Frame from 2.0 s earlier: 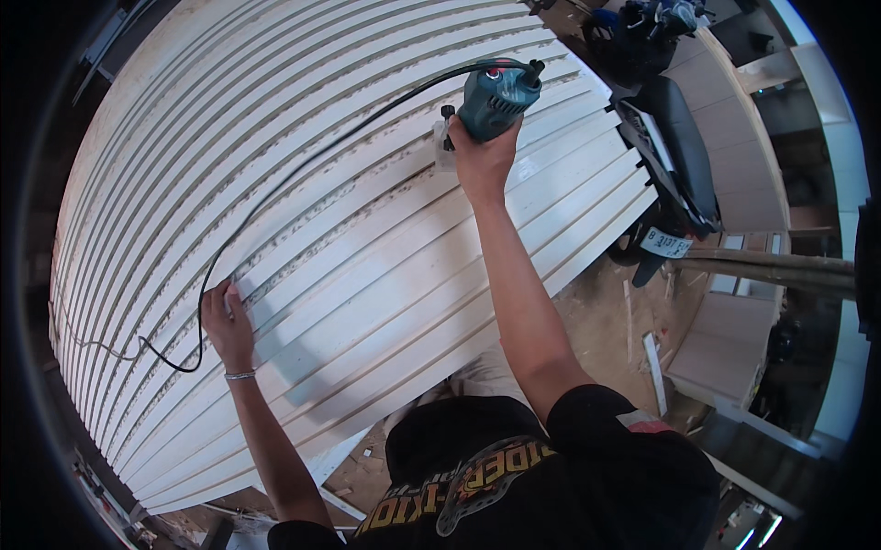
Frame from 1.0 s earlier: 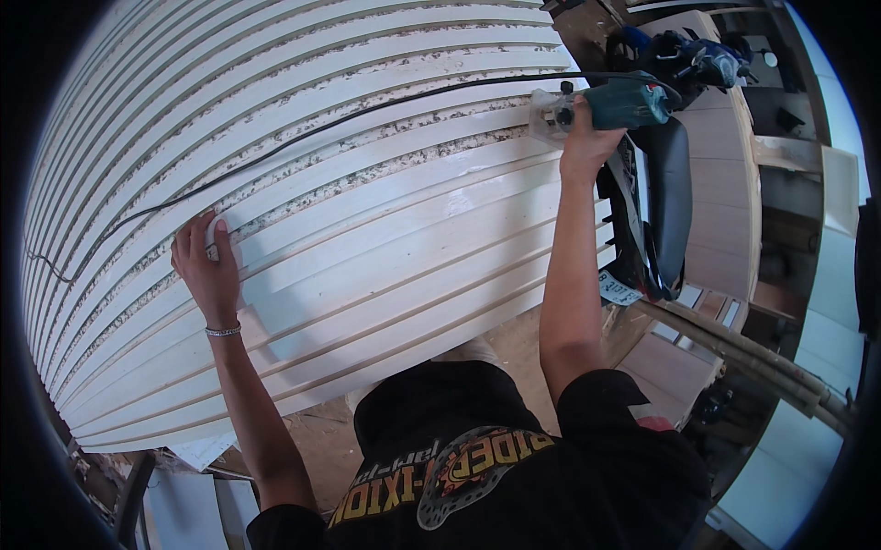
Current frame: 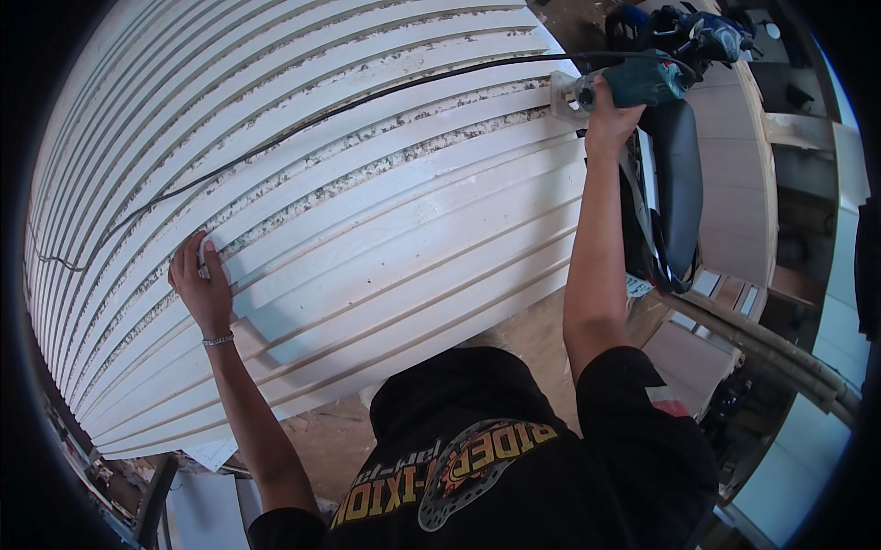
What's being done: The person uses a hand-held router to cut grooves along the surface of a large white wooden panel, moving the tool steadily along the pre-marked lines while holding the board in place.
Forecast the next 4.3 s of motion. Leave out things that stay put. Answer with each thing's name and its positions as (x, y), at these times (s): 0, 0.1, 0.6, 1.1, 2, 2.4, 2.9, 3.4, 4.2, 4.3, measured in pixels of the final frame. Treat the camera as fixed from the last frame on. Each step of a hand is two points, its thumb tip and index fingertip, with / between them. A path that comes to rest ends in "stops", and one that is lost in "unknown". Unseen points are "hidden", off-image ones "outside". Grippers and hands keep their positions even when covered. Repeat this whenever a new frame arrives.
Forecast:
teal corded trim router: (628, 85) (629, 86) (629, 82) (621, 66) (601, 61) (501, 65) (256, 142) (129, 246) (77, 328) (76, 331)
left hand: (207, 243)/(202, 233) (207, 243)/(203, 233) (205, 244)/(202, 234) (204, 244)/(201, 234) (206, 244)/(203, 232) (211, 241)/(208, 228) (190, 327)/(168, 316) (188, 382)/(168, 378) (197, 424)/(179, 402) (194, 427)/(177, 407)
right hand: (596, 77)/(625, 71) (597, 78)/(625, 71) (596, 75)/(625, 67) (590, 60)/(616, 53) (562, 62)/(585, 49) (462, 87)/(472, 63) (246, 191)/(240, 158) (138, 269)/(129, 247) (87, 342)/(80, 325) (86, 345)/(80, 328)

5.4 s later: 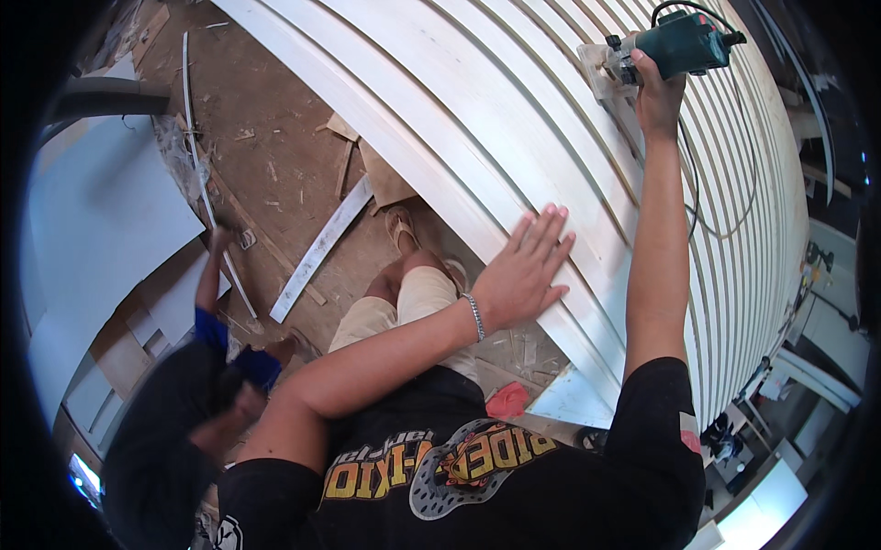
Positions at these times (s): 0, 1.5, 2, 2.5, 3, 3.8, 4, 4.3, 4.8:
teal corded trim router: (668, 51) outside outside outside outside outside outside outside outside
left hand: (570, 287)/(571, 231) outside outside (218, 6)/outside (154, 19)/(157, 12) outside outside outside outside
right hand: (636, 50)/(644, 35) outside outside outside outside outside outside outside outside

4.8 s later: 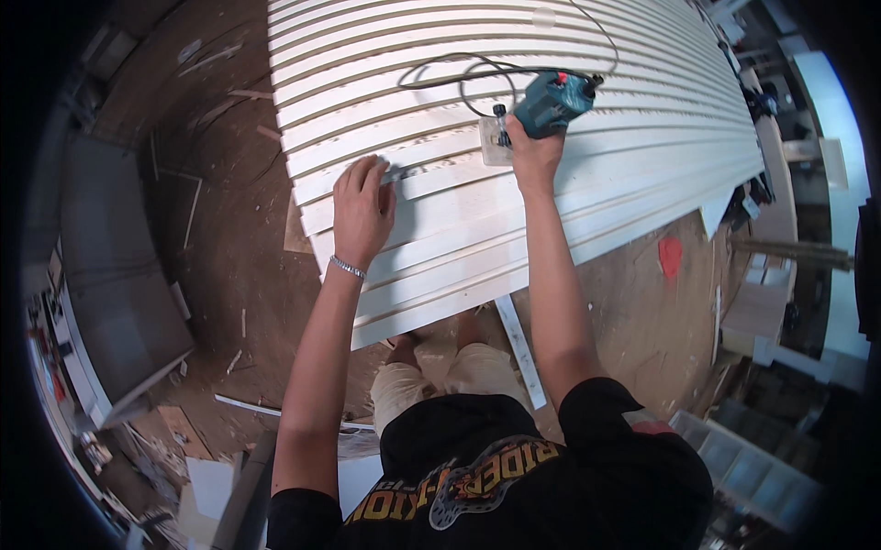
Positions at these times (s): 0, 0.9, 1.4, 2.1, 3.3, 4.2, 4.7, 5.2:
teal corded trim router: (544, 107) (633, 111) (594, 117) (568, 132) (575, 118) (559, 116) (547, 118) (571, 114)
left hand: (387, 187)/(384, 164) (406, 161)/(393, 151) (422, 157)/(414, 146) (425, 154)/(425, 141) (423, 156)/(422, 134) (429, 116)/(426, 105) (363, 110)/(356, 85) (363, 114)/(352, 91)
right hand: (506, 118)/(535, 105) (610, 110)/(630, 110) (561, 116)/(590, 115) (537, 116)/(565, 108) (545, 117)/(576, 102) (523, 122)/(548, 98) (515, 121)/(536, 101) (542, 112)/(569, 101)

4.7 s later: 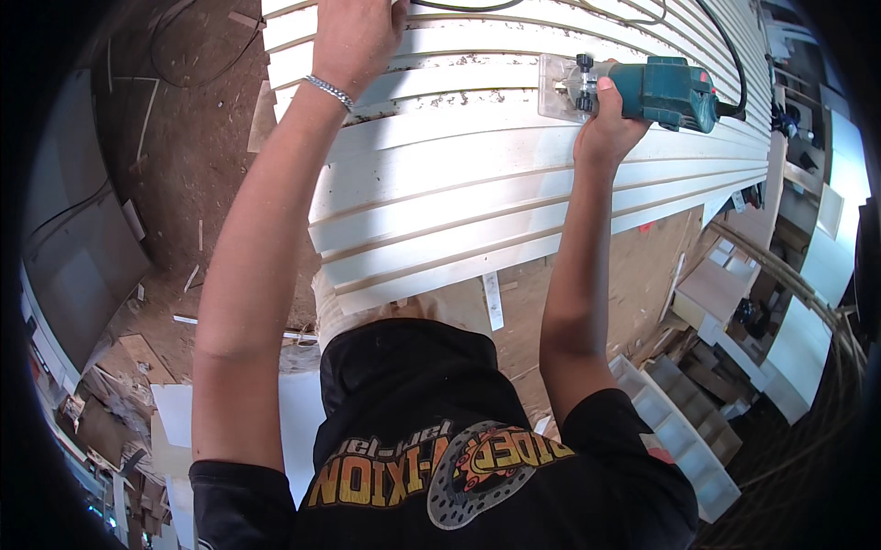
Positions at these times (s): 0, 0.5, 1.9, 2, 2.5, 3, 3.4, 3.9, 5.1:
teal corded trim router: (639, 92) (659, 95) (680, 103) (679, 107) (665, 111) (652, 105) (660, 108) (680, 112) (721, 119)
left hand: (394, 2)/outside (393, 8)/outside (390, 2)/outside (396, 2)/outside (404, 5)/outside (406, 12)/outside (408, 13)/outside (403, 11)/outside (375, 12)/outside
right hand: (600, 79)/(629, 66) (631, 79)/(659, 79) (651, 82)/(675, 88) (647, 85)/(674, 92) (633, 83)/(676, 107) (616, 72)/(671, 107) (625, 76)/(672, 110) (655, 83)/(692, 113) (699, 97)/(718, 119)

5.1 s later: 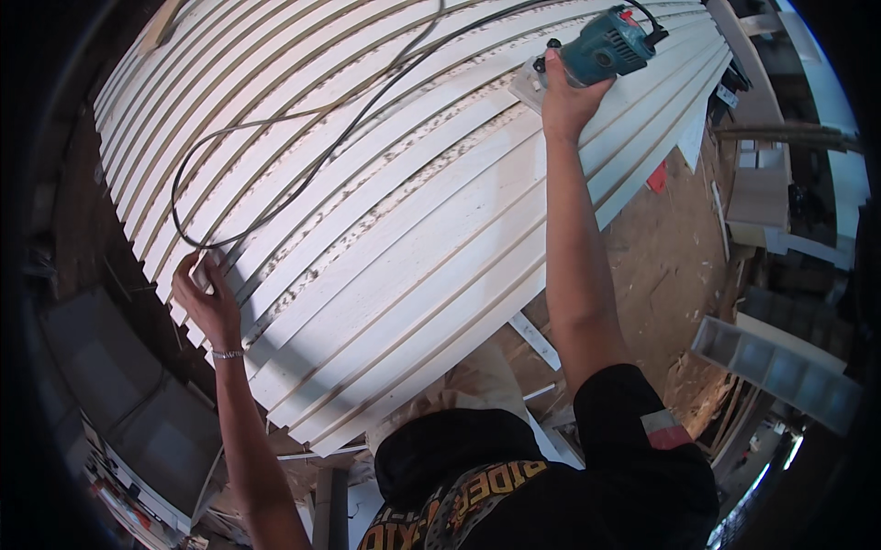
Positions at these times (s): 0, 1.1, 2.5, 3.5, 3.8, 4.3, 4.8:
teal corded trim router: (595, 52) (649, 25) (683, 11) (704, 10) (708, 10) (715, 12) (721, 14)
left hand: (211, 261)/(199, 256) (377, 166)/(357, 139) (618, 39)/(603, 18) (608, 42)/(592, 22) (628, 12)/(596, 4) (672, 8)/(652, 1) (673, 9)/(659, 5)
right hand: (547, 53)/(596, 55) (622, 21)/(652, 32) (671, 8)/(684, 14) (694, 7)/(701, 12) (699, 7)/(707, 13) (706, 8)/(715, 14) (711, 8)/(720, 13)

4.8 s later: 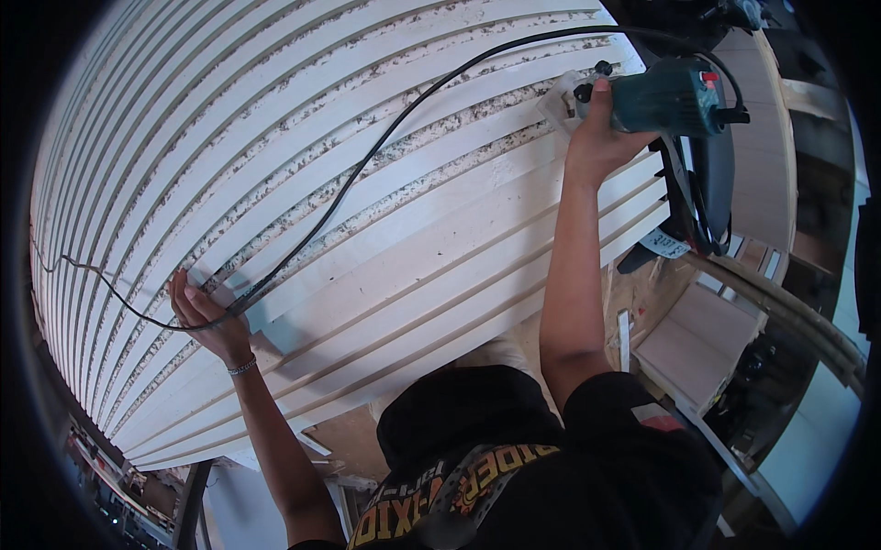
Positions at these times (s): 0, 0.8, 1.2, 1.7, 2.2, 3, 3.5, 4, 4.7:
teal corded trim router: (650, 100) (618, 118) (637, 108) (675, 98) (698, 92) (699, 82) (699, 84) (696, 79) (696, 74)
right hand: (594, 78)/(655, 91) (565, 89)/(623, 100) (597, 81)/(636, 89) (640, 73)/(672, 80) (670, 69)/(696, 80) (672, 60)/(699, 72) (669, 64)/(697, 74) (668, 60)/(695, 71) (665, 56)/(691, 64)

